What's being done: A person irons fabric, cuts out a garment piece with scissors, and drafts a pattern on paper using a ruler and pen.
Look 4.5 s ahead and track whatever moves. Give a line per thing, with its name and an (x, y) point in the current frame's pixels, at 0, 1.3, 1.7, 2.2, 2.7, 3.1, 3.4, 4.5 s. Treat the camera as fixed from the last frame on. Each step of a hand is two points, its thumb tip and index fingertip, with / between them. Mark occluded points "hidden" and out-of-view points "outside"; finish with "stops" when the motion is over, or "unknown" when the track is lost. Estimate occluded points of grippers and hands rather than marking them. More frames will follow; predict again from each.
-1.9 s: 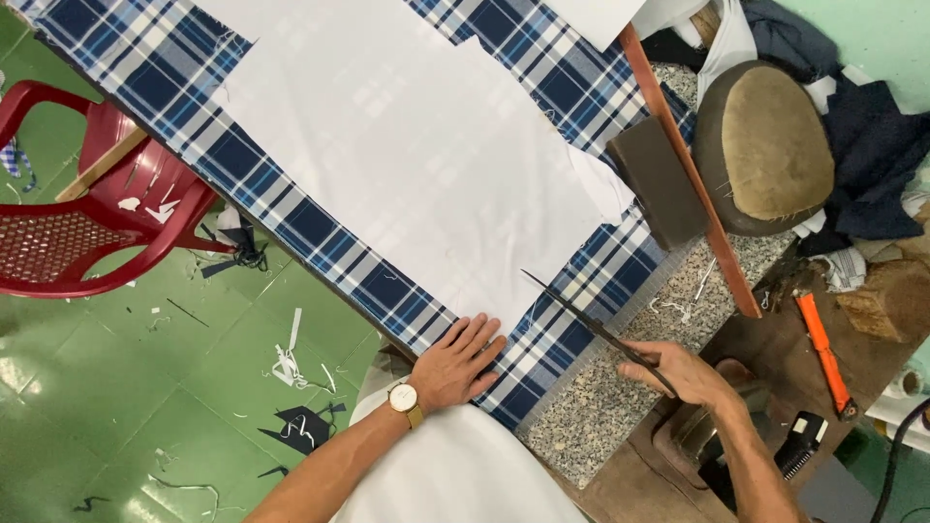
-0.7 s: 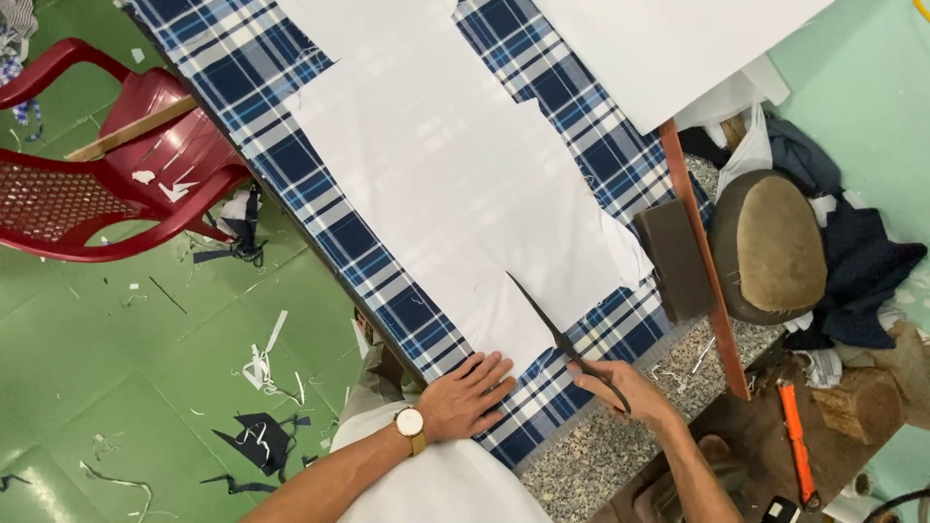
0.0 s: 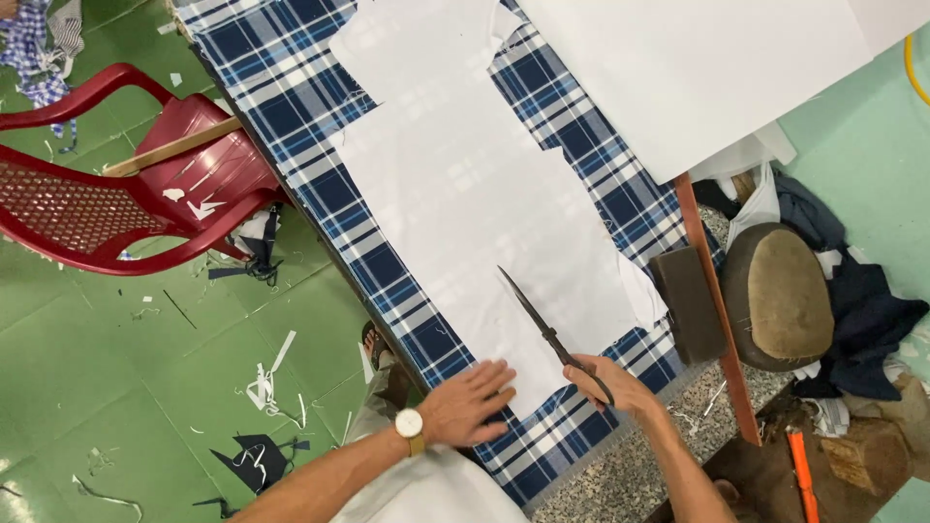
large black tailor's scissors: (552, 337) (486, 254) (468, 227) (435, 183) (406, 143) (401, 136) (404, 139) hidden
left hand: (508, 427)/(514, 387) (468, 366)/(476, 334) (469, 363)/(475, 332) (466, 363)/(475, 332) (465, 362)/(473, 333) (468, 360)/(475, 331) (464, 362)/(472, 334) (395, 172)/(388, 186)
right hand: (561, 368)/(559, 373) (497, 290)/(508, 309) (481, 264)/(496, 285) (449, 219)/(475, 243) (421, 172)/(434, 204) (414, 165)/(427, 197) (418, 174)/(441, 198) unknown

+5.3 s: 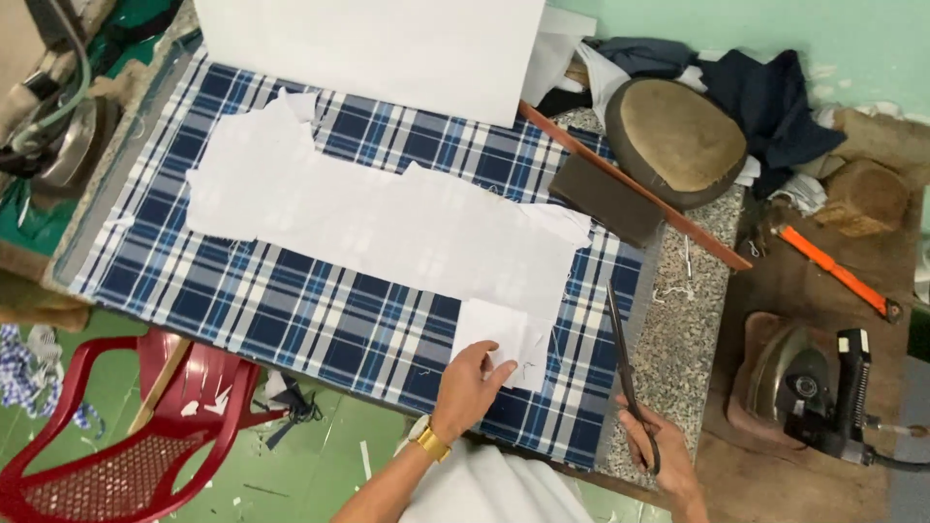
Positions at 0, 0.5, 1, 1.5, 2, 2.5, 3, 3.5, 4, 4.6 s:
large black tailor's scissors: (626, 378) (577, 374) (605, 396) (632, 398) (636, 316) (625, 312) (614, 315) stops
long white fabric piece: (385, 221) (385, 221) (385, 221) (381, 225) (415, 258) (423, 251) (408, 252) (358, 288) (351, 284) (366, 281)
small folded white fabric piece: (501, 343) (519, 349) (430, 105) stops
left hand: (504, 359)/(491, 341) (490, 333)/(487, 328) (450, 211)/(440, 195) (538, 317)/(541, 317) (550, 375)/(544, 361) (229, 238)/(205, 240) (217, 237)/(218, 248) (165, 265)/(153, 269) (262, 253)/(234, 232) (297, 263)/(272, 237)
right hand: (622, 414)/(615, 397) (573, 415)/(571, 407) (590, 431)/(588, 424) (629, 443)/(615, 425) (622, 346)/(641, 352) (617, 362)/(644, 343) (542, 338)/(553, 350) (514, 368)/(535, 364) (537, 310)/(547, 299) (538, 278)/(540, 266)

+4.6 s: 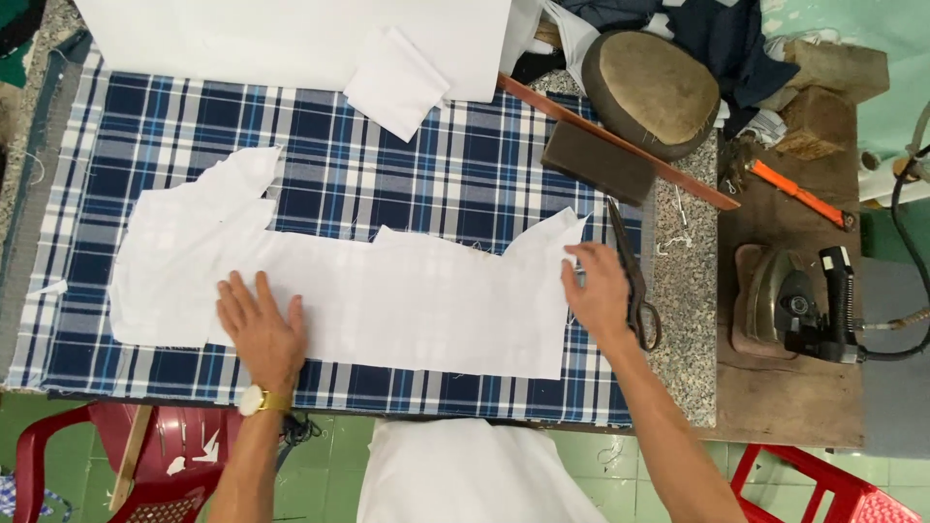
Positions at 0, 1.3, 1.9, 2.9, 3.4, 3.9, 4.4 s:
large black tailor's scissors: (635, 279) (632, 272) (654, 283) (673, 330) (639, 317) (636, 315) (630, 309)
left hand: (301, 296)/(265, 273) (592, 400)/(571, 361) (601, 397)/(580, 360) (593, 404)/(570, 369) stops
right hand: (565, 260)/(564, 248) (639, 325)/(640, 286) (672, 332)/(669, 290) (721, 351)/(692, 336) (682, 344)/(654, 317) (682, 340)/(655, 314) (674, 334)/(655, 309)

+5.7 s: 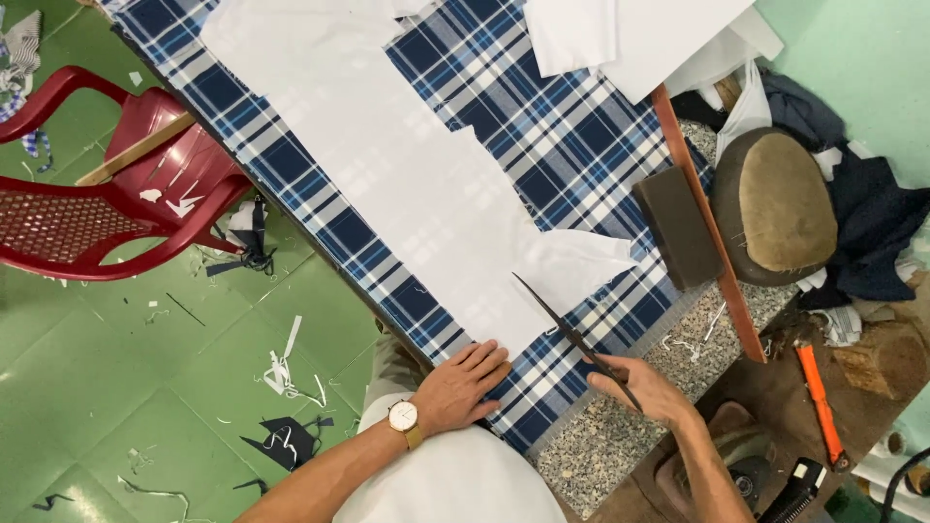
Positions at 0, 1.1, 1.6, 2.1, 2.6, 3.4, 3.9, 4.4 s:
large black tailor's scissors: (575, 338) (509, 270) (488, 249) (458, 213) (414, 168) (362, 108) (324, 57) (292, 23)
left hand: (502, 408)/(511, 365) (493, 403)/(494, 372) (419, 286)/(413, 258) (402, 279)/(401, 251) (393, 274)/(394, 247) (385, 272)/(389, 247) (392, 268)/(394, 246) (385, 253)/(389, 238)
right hand: (591, 377)/(587, 358) (512, 302)/(516, 297) (493, 279)/(504, 278) (455, 237)/(467, 246) (409, 192)/(424, 211) (354, 129)/(380, 159) (319, 82)/(359, 112) (287, 45)/(332, 78)

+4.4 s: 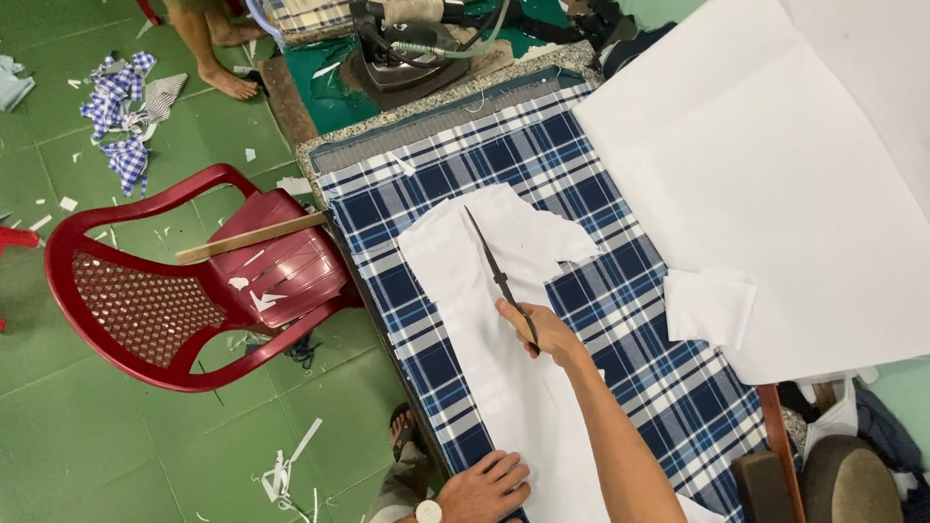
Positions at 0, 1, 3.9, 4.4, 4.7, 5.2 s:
large black tailor's scissors: (501, 280) (650, 438) hidden hidden hidden outside
small folded white fabric piece: (709, 307) (709, 307) (709, 307) (702, 302) (693, 312) (557, 422)
left hand: (530, 514)/(525, 486) (542, 426)/(543, 384) (413, 288)/(413, 281) (689, 303)/(652, 287) (679, 318)/(679, 312) (576, 409)/(573, 404)
right hand: (495, 302)/(518, 331) (645, 482)/(624, 457) unknown

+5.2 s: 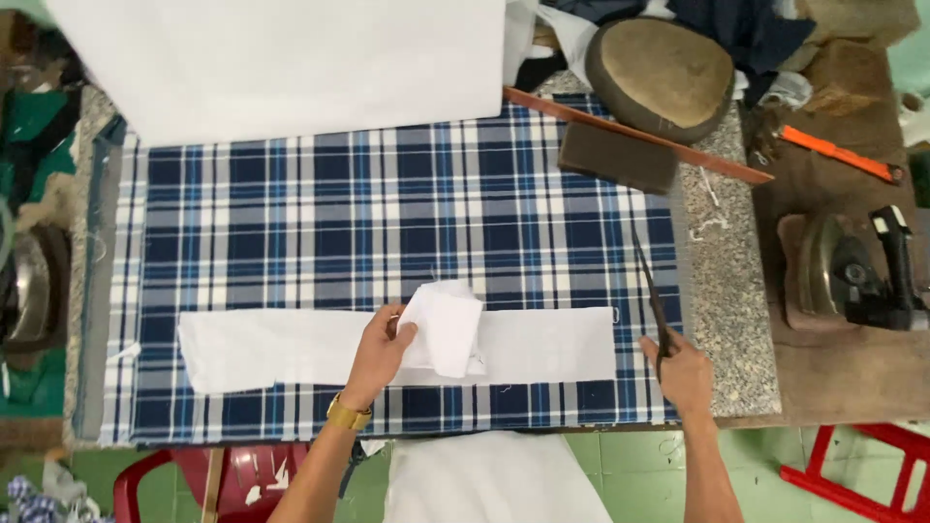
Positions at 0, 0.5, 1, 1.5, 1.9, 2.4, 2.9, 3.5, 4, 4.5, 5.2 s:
large black tailor's scissors: (657, 308) (653, 287) (653, 295) (653, 295) (653, 295) (653, 295) (653, 295) (653, 295) (653, 295) (661, 260) (660, 259)
long white fabric piece: (400, 349) (413, 342) (481, 342) (481, 342) (455, 341) (470, 339) (495, 324) (646, 89) (665, 47) stops
small folded white fabric piece: (442, 328) (436, 333) (436, 333) (436, 300) (437, 298) hidden hidden hidden hidden hidden hidden
large white paper sheet: (298, 61) (298, 61) (298, 61) (298, 61) (298, 61) (298, 61) (298, 61) (298, 61) (298, 61) (298, 61) outside
left hand: (414, 325)/(413, 322) (244, 347)/(220, 373) (404, 333)/(399, 320) (386, 337)/(357, 343) (400, 341)/(392, 334) (454, 345)/(426, 342) (512, 366)/(509, 352) (438, 350)/(418, 332) (445, 347)/(428, 331) (394, 207)/(381, 177) outside
right hand: (644, 342)/(658, 338) (651, 339)/(668, 311) (599, 359)/(621, 357) (554, 340)/(561, 341) (513, 343)/(520, 336) (504, 347)/(512, 347) (520, 336)/(512, 338) (688, 88)/(680, 83) (633, 258)/(654, 238) (655, 276)/(654, 257) (655, 275)/(653, 258)

